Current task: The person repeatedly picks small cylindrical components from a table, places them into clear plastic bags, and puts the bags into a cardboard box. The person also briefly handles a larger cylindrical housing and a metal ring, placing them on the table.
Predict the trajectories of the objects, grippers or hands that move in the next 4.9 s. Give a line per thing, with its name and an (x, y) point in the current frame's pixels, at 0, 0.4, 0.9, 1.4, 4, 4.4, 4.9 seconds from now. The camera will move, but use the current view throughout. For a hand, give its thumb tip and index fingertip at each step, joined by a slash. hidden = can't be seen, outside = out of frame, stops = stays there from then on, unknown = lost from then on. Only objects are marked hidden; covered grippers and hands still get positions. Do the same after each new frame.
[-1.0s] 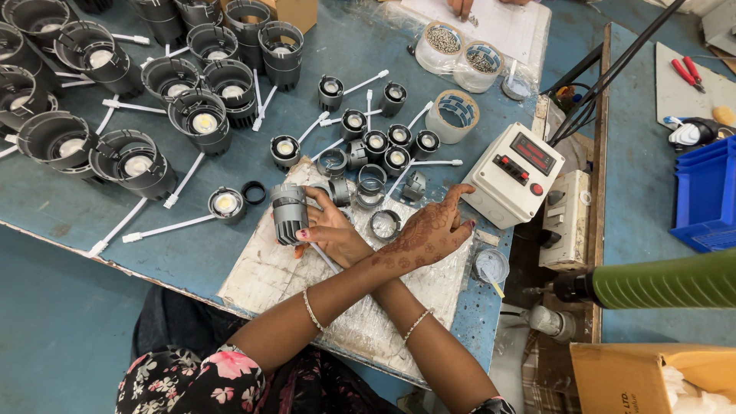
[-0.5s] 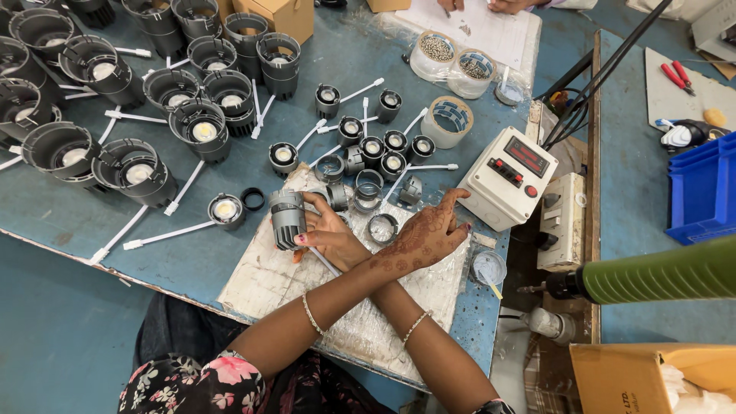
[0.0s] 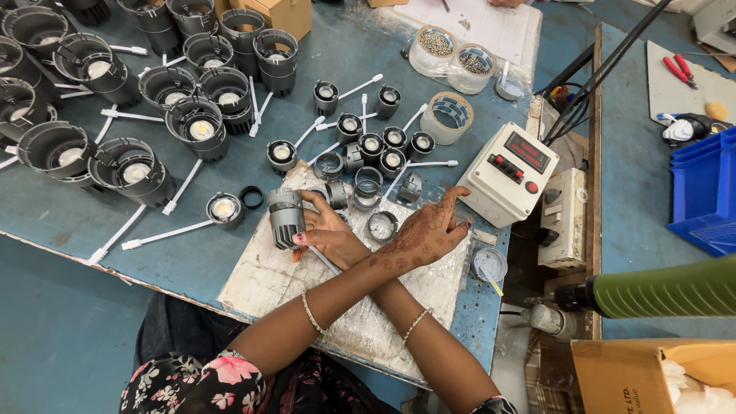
grey cylindrical lamp housing with white cable: (286, 219) (285, 218) (284, 219) (285, 219) hidden (262, 214) (270, 216)
left hand: (467, 227)/(463, 190) (467, 227)/(463, 192) (466, 226)/(463, 193) (472, 211)/(469, 195) (413, 69)/(441, 64) (396, 48)/(425, 44) (397, 45)/(425, 41)
right hand: (299, 237)/(290, 195) (298, 237)/(290, 195) (298, 239)/(290, 196) (297, 238)/(291, 195) (326, 226)/(333, 194) (272, 221)/(271, 187) (281, 223)/(277, 191)

